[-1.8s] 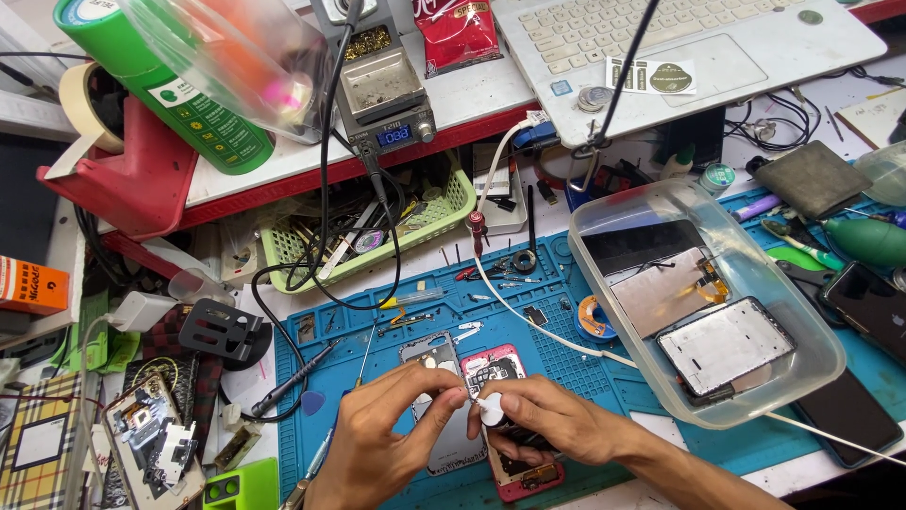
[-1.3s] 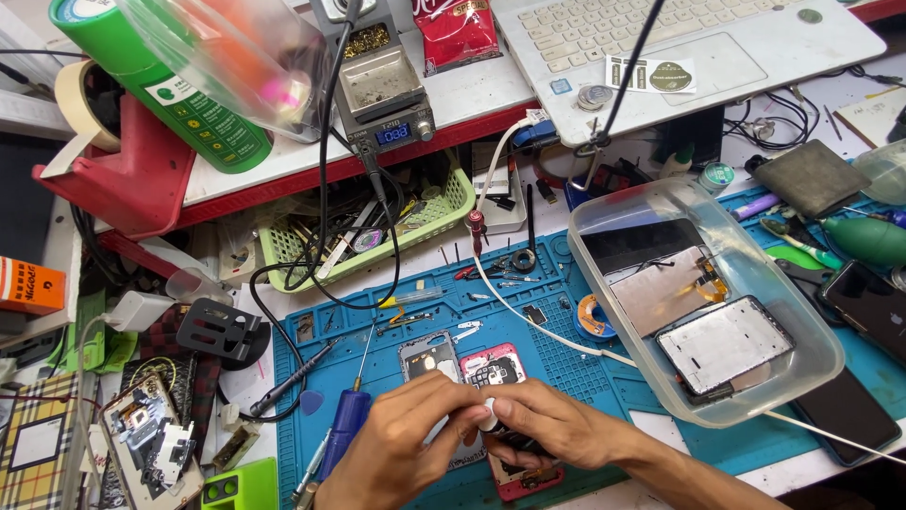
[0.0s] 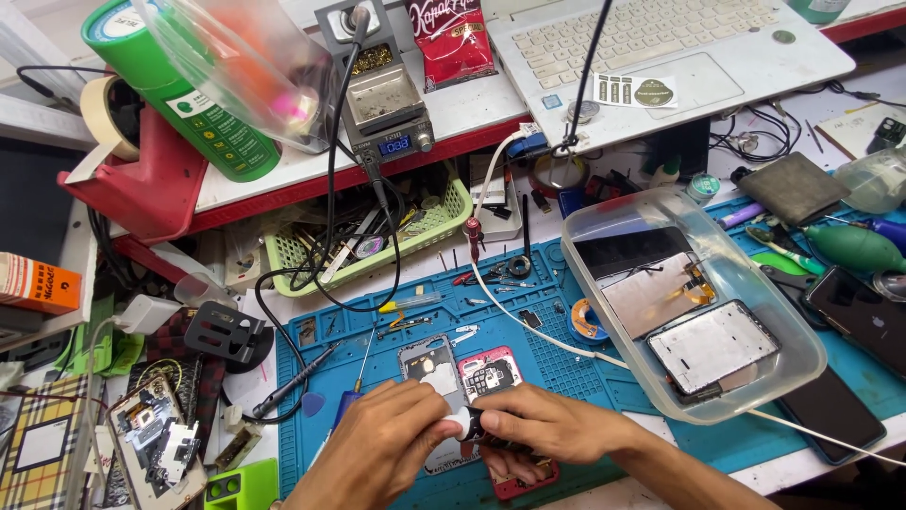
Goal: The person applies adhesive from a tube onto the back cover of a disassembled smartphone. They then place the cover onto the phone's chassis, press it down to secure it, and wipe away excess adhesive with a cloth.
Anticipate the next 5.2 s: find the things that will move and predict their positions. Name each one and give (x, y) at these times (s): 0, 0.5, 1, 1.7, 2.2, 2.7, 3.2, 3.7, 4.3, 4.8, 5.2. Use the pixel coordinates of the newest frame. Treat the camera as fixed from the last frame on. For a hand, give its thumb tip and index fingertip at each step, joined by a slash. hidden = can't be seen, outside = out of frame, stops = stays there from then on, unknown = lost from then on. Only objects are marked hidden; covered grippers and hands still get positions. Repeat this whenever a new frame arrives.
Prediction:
black adhesive tube with white cap: (498, 436) (501, 456) (507, 464) (407, 299) stops
red phone back cover with grey inside: (439, 394) (439, 394) (439, 394) (439, 394) (439, 394) (438, 404) (447, 403) (445, 402) (439, 403) (438, 406) (431, 412)
left hand: (457, 421)/(433, 431) (453, 447)/(432, 455) (455, 452)/(436, 468) (362, 309)/(372, 336) (358, 316)/(348, 322) (403, 401)/(403, 385) (407, 396)/(390, 363) (396, 395)/(378, 364) (392, 405)/(379, 372) (387, 413)/(376, 382) (383, 421)/(373, 388)
right hand: (478, 418)/(490, 459) (477, 433)/(466, 481) (477, 440)/(471, 488) (492, 338)/(477, 325) (473, 365)/(463, 349) (461, 377)/(451, 355) (465, 384)/(452, 356) (464, 380)/(452, 356) (452, 403)/(442, 357) (458, 425)/(435, 335) (458, 420)/(445, 324)

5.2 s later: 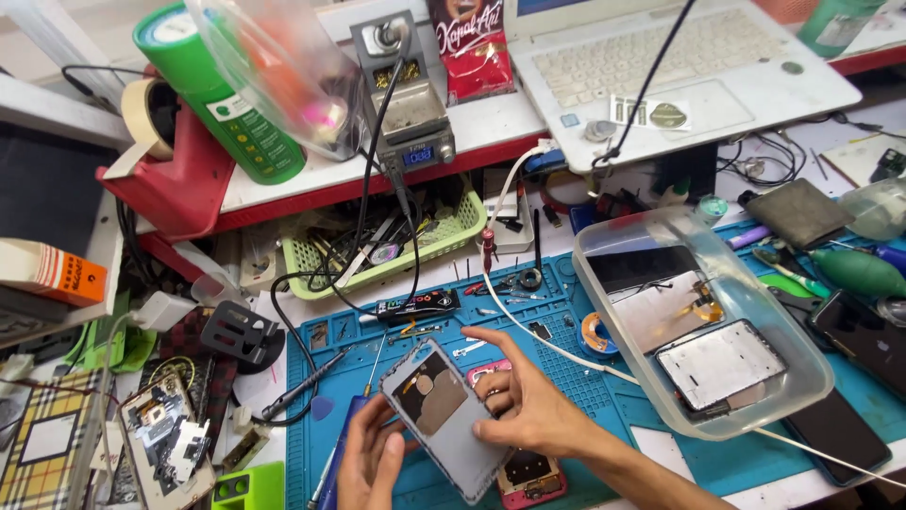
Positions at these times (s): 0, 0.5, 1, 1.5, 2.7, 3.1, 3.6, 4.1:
red phone back cover with grey inside: (444, 419) (449, 435) (419, 435) (440, 428) (446, 414) stops
left hand: (396, 426)/(385, 394) (437, 465)/(452, 394) (391, 426)/(429, 394) (417, 426)/(450, 392) (473, 423)/(412, 388) stops
right hand: (475, 427)/(461, 332) (477, 449)/(450, 351) (542, 415)/(539, 353) (537, 417)/(534, 367) (472, 424)/(457, 374) (478, 437)/(455, 379) (476, 445)/(455, 380) (481, 425)/(465, 377)

